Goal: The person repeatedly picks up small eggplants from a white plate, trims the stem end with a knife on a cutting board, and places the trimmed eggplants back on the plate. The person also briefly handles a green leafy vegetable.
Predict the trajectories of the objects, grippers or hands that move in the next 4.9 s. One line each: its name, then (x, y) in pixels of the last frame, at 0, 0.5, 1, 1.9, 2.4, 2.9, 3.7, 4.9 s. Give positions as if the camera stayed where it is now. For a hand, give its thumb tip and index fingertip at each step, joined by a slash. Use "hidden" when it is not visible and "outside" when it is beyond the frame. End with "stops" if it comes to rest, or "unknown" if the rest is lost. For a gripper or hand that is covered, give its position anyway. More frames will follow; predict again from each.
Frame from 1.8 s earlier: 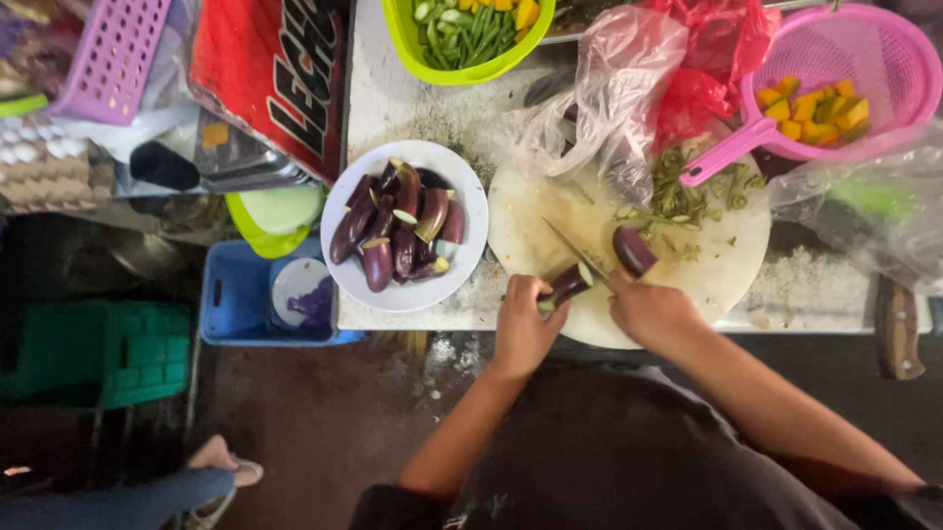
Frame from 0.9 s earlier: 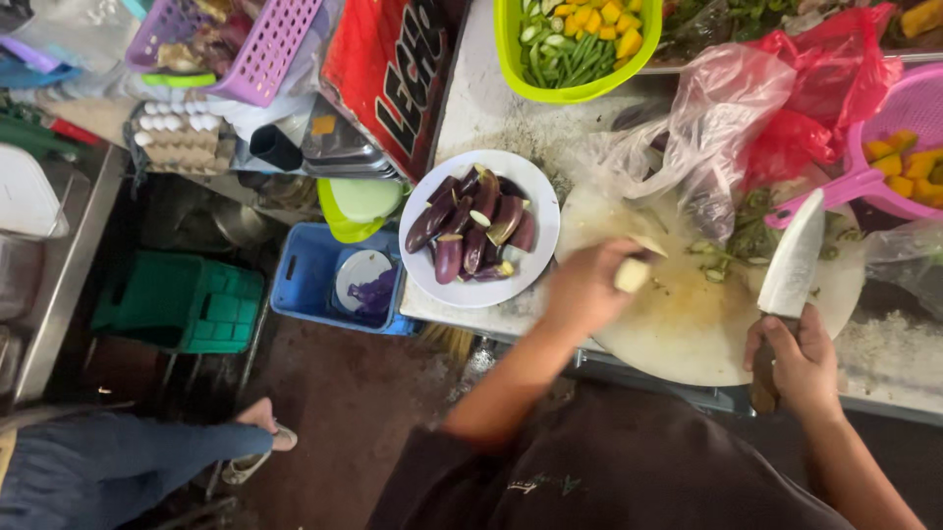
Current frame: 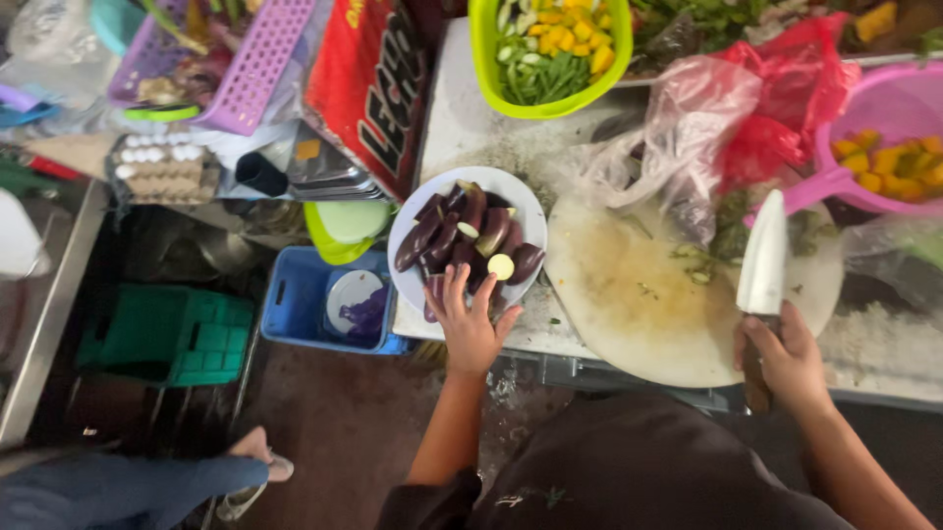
kitchen knife with wooden handle: (760, 291) (758, 295) (766, 292) (769, 296) (709, 322) (657, 330) (667, 317) (630, 319)
translucent plastic bag: (675, 140) (675, 140) (678, 143) (657, 149) stops
small purple eggplant: hidden hidden hidden (609, 206) (607, 327) (585, 336) (553, 316) (625, 317)
left hand: (520, 306)/(488, 275) (545, 268)/(499, 228) (654, 205)/(674, 183) (598, 241)/(579, 233) (638, 347)/(593, 298) (600, 344)/(579, 324) (568, 331)/(542, 308) (614, 337)/(602, 309)
right hand: (750, 322)/(750, 317) (746, 320)/(744, 313) (752, 318)/(751, 308) (764, 325)/(761, 324) (731, 361)/(734, 344) (687, 367)/(686, 343) (697, 355)/(697, 327) (658, 352)/(662, 329)

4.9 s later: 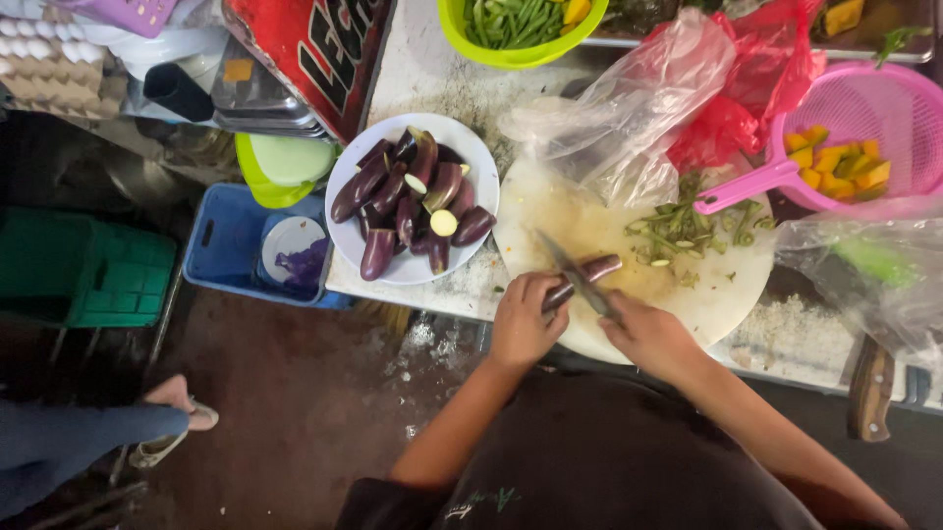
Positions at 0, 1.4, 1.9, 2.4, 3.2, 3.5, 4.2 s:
kitchen knife with wooden handle: (584, 284) (667, 268) (671, 269) (678, 259) (667, 261) (670, 256) (653, 250)
translucent plastic bag: (631, 118) (631, 118) (631, 118) (634, 109) (637, 108) (632, 140) (615, 125)
small purple eggplant: (579, 281) (415, 201) (395, 211) hidden hidden hidden hidden
left hand: (565, 301)/(557, 271) (417, 203)/(401, 179) (407, 209)/(384, 192) (599, 158)/(605, 148) (569, 119)/(582, 99) (574, 190)/(587, 167) (553, 152)/(557, 141)
right hand: (607, 319)/(613, 296) (664, 295)/(659, 292) (664, 293)/(661, 288) (671, 289)/(668, 283) (661, 289)/(661, 282) (661, 285)/(662, 281) (654, 280)/(659, 274)

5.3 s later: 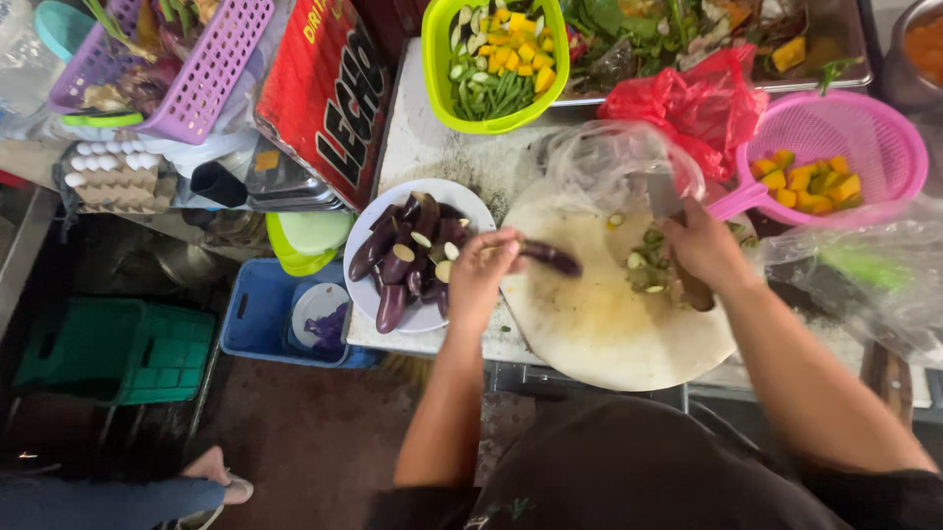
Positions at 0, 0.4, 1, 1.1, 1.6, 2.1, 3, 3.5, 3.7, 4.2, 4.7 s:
kitchen knife with wooden handle: (670, 218) (661, 288) (611, 310) (608, 313) (657, 291) (658, 298) (689, 289) (690, 295) (694, 296) (689, 304) (718, 309)
translucent plastic bag: (619, 166) (619, 183) (619, 183) (619, 183) (619, 183) (619, 183) (649, 176) (660, 182) (650, 182) (597, 188) (676, 202)
slender dark eggplant: (545, 256) (574, 309) (581, 308) (581, 308) (524, 291) (439, 233) (431, 234) stops
left hand: (517, 247)/(514, 235) (573, 325)/(572, 291) (577, 319)/(581, 293) (577, 319)/(581, 293) (516, 295)/(518, 269) (438, 241)/(437, 216) (614, 196)/(624, 190) (646, 180)/(652, 174) (664, 182)/(659, 173) (616, 135)/(595, 117) (516, 131)/(540, 130)
right hand: (660, 224)/(667, 220) (667, 318)/(679, 304) (638, 358)/(648, 344) (635, 355)/(643, 345) (660, 318)/(665, 305) (659, 320)/(667, 318) (686, 323)/(692, 322) (689, 329)/(687, 319) (691, 330)/(689, 320) (688, 333)/(685, 329) (698, 269)/(694, 259)

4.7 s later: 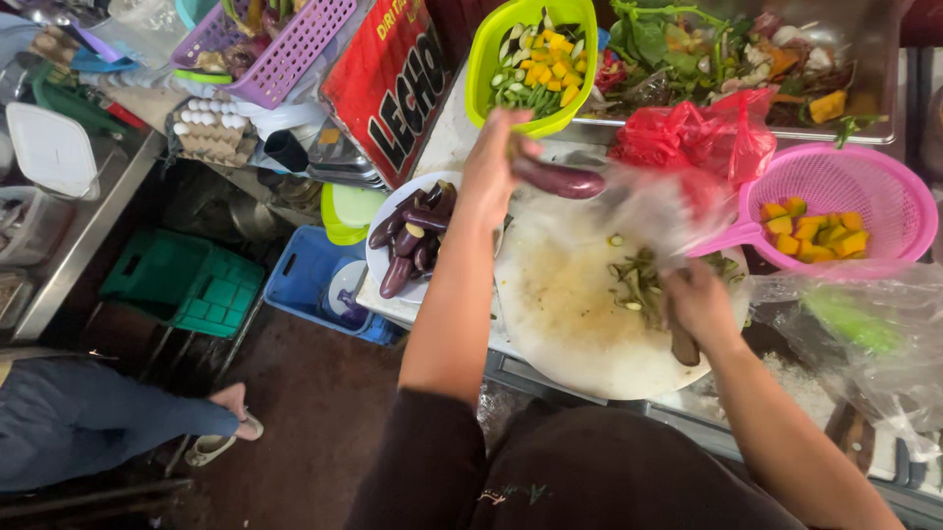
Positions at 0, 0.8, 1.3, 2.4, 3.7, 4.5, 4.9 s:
kitchen knife with wooden handle: (678, 317) (650, 308) (620, 305) (636, 305) (554, 297) (603, 298) (602, 292)
translucent plastic bag: (656, 211) (662, 189) stops
glossy purple eggplant: (557, 178) (578, 290) (561, 288) (560, 292) (536, 279) (553, 267) (553, 265)
left hand: (496, 121)/(522, 124) (581, 306)/(591, 278) (583, 306)/(584, 285) (560, 294)/(556, 278) (528, 302)/(523, 275) (555, 274)/(552, 255) (555, 274)/(547, 260)
right hand: (662, 274)/(663, 266) (665, 348)/(677, 337) (644, 354)/(651, 342) (640, 328)/(644, 319) (574, 342)/(589, 332) (604, 332)/(616, 332) (607, 324)/(622, 324)

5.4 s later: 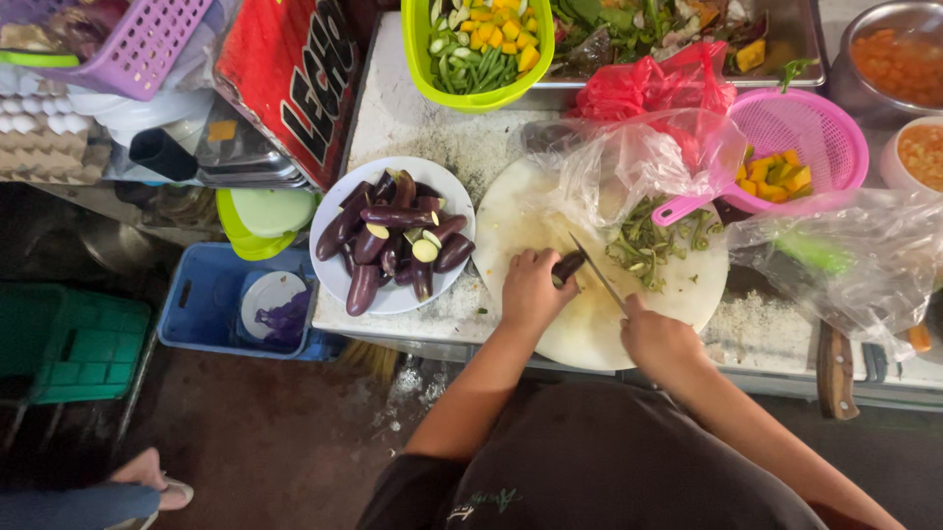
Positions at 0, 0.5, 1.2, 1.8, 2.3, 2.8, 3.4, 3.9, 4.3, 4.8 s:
kitchen knife with wooden handle: (603, 280) (601, 269) (623, 285) (627, 291) (625, 292) (631, 285) (632, 287) (630, 255) (653, 246) (610, 286)
translucent plastic bag: (641, 165) (641, 165) (641, 165) (641, 165) (641, 165) (614, 176) (599, 177) (620, 164) (605, 172) (605, 172)
glossy purple eggplant: (566, 266) (568, 271) (381, 172) (390, 189) (418, 187) (445, 185) stops
long dark eggplant: hidden hidden hidden hidden hidden hidden (564, 169) (594, 131) (549, 240) (532, 301)
left hand: (568, 277)/(557, 262) (568, 284)/(558, 263) (397, 184)/(377, 158) (392, 194)/(389, 176) (465, 175)/(470, 150) (575, 137)/(585, 134) (552, 199)/(566, 144) (594, 140)/(597, 101) (545, 255)/(516, 232) (529, 320)/(523, 284)
right hand: (626, 324)/(634, 311) (618, 302)/(618, 286) (628, 309)/(632, 302) (625, 314)/(638, 319) (627, 318)/(635, 318) (633, 316)/(634, 308) (632, 311)/(640, 311) (627, 268)/(630, 273) (650, 256)/(650, 255) (631, 328)/(641, 311)

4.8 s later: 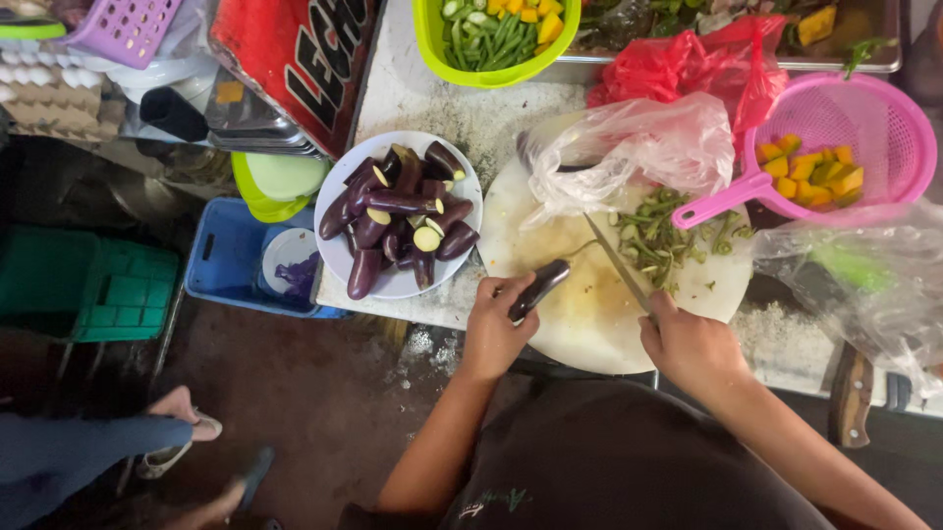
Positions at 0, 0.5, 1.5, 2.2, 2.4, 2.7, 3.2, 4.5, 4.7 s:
kitchen knife with wooden handle: (626, 275) (601, 295) (615, 276) (610, 281) (597, 290) (616, 276) (646, 261) (590, 291) (573, 277)
long dark eggplant: (538, 290) (543, 289) (540, 278) (540, 280) (539, 282) (540, 284) (524, 294) (574, 277) (571, 275)
left hand: (533, 309)/(529, 271) (535, 316)/(545, 279) (534, 296)/(523, 269) (522, 281)/(518, 288) (523, 281)/(517, 290) (527, 289)/(517, 282) (515, 317)/(506, 285) (568, 306)/(559, 279) (566, 308)/(559, 282)
right hand: (644, 324)/(657, 305) (638, 342)/(640, 325) (632, 318)/(635, 292) (629, 324)/(634, 300) (622, 335)/(628, 318) (635, 318)/(637, 298) (657, 303)/(667, 275) (618, 340)/(628, 323) (594, 318)/(599, 303)

